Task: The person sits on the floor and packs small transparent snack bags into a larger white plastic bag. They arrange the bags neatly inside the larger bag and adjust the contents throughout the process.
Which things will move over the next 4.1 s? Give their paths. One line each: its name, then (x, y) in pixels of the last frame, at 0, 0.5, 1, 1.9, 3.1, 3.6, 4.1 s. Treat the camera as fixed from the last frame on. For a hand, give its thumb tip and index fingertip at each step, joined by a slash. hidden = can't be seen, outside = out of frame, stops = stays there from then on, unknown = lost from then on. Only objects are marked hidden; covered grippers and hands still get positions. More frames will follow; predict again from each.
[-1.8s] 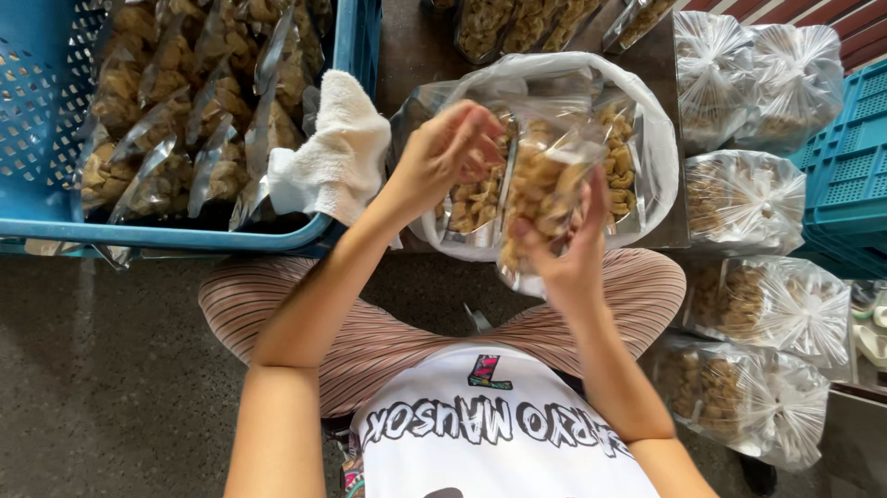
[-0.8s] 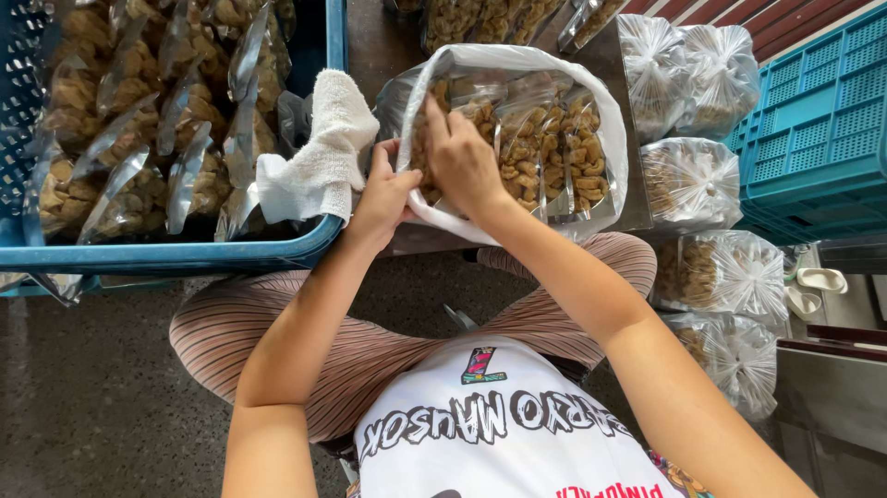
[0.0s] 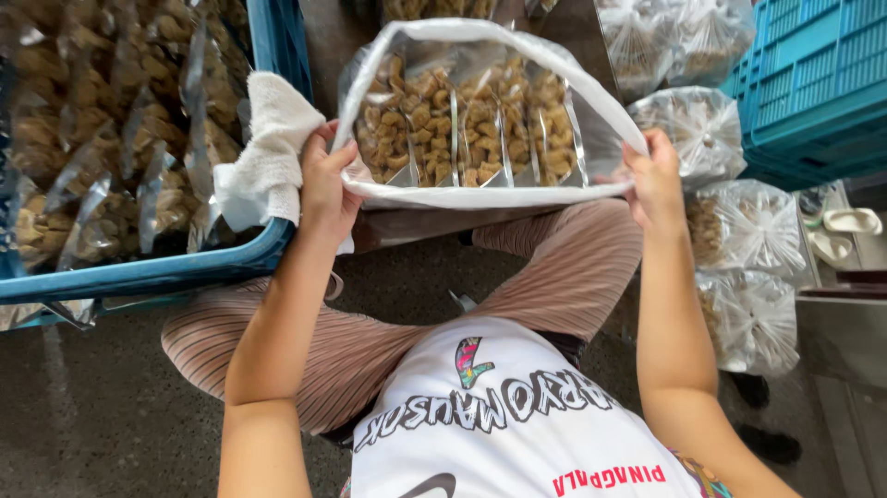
large white plastic bag: (482, 122) (478, 77) (492, 90) (461, 106) (455, 153) (437, 142) (497, 65)
left hand: (352, 141)/(346, 121) (322, 91)/(315, 77) (375, 106)/(364, 80) (561, 30)/(516, 37) (524, 130)/(519, 136) (554, 106)/(569, 112) (530, 108)/(563, 72)
right hand: (625, 142)/(632, 144) (633, 79)/(635, 80) (651, 121)/(643, 115) (533, 172)/(533, 178) (507, 206)/(511, 186) (509, 186)/(525, 157) (595, 55)/(589, 82)

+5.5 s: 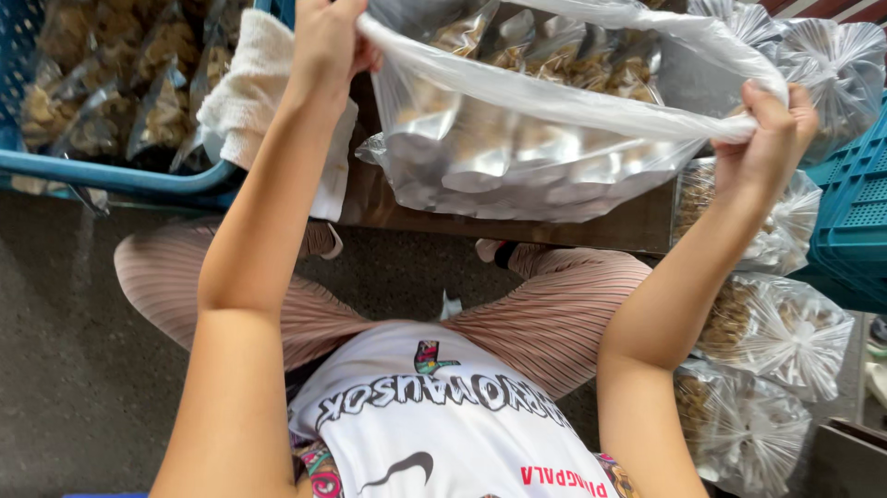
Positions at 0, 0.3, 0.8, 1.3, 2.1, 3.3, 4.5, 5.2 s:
large white plastic bag: (547, 111) (534, 116) (535, 115) (572, 127) (579, 135) (531, 125) (504, 77) (475, 61)
clear snack pouch: (450, 48) (450, 48) (463, 82) (422, 97) stops
left hand: outside/(367, 8) (408, 31)/(406, 32) (397, 26)/(400, 26) (428, 52)/(428, 46) (477, 111)/(482, 60) (592, 158)/(652, 143) outside (398, 20)/(444, 18)
right hand: (749, 99)/(765, 91) (548, 93)/(547, 61) (455, 140)/(446, 66) (443, 142)/(437, 71) (619, 63)/(654, 12) (754, 71)/(729, 84) outside outside

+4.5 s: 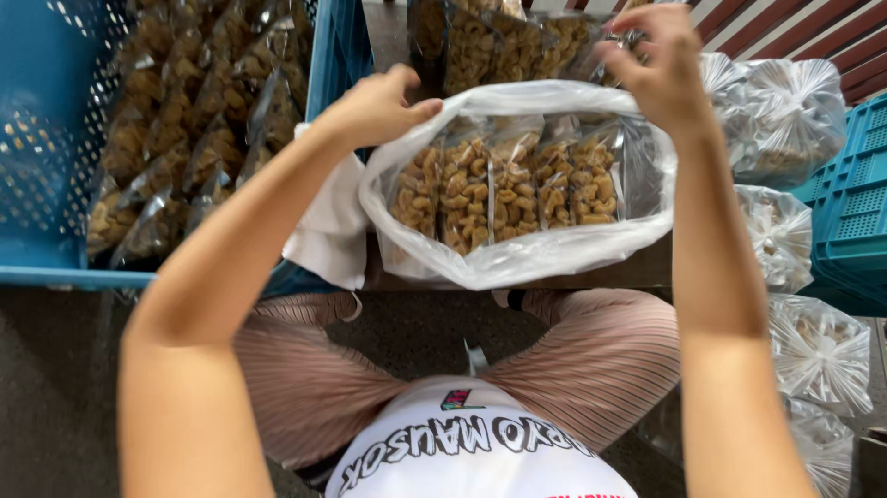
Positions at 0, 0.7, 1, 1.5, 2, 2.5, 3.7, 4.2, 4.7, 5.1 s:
large white plastic bag: (520, 187) (492, 175) (506, 182) (509, 204) stops
clear snack pouch: (610, 55) (499, 13) (565, 138) (448, 196) (441, 207) stops
clear snack pouch: hidden hidden hidden hidden (558, 60) hidden (508, 200) (497, 191) (497, 198) (496, 209)
clear snack pouch: hidden hidden hidden hidden hidden hidden (543, 72) (547, 64) (608, 66) (585, 196)
left hand: (446, 108)/(420, 83) (410, 143)/(450, 136) (420, 119)/(448, 72) (428, 127)/(460, 82) (488, 257)/(504, 177) (488, 221)/(495, 146) (511, 223)/(536, 150) (514, 213)/(521, 165) (507, 197)/(513, 157) (513, 203)/(529, 159)
right hand: (606, 52)/(614, 34) outside (611, 216)/(645, 176) (442, 284)/(488, 207) (533, 41)/(545, 12) unknown

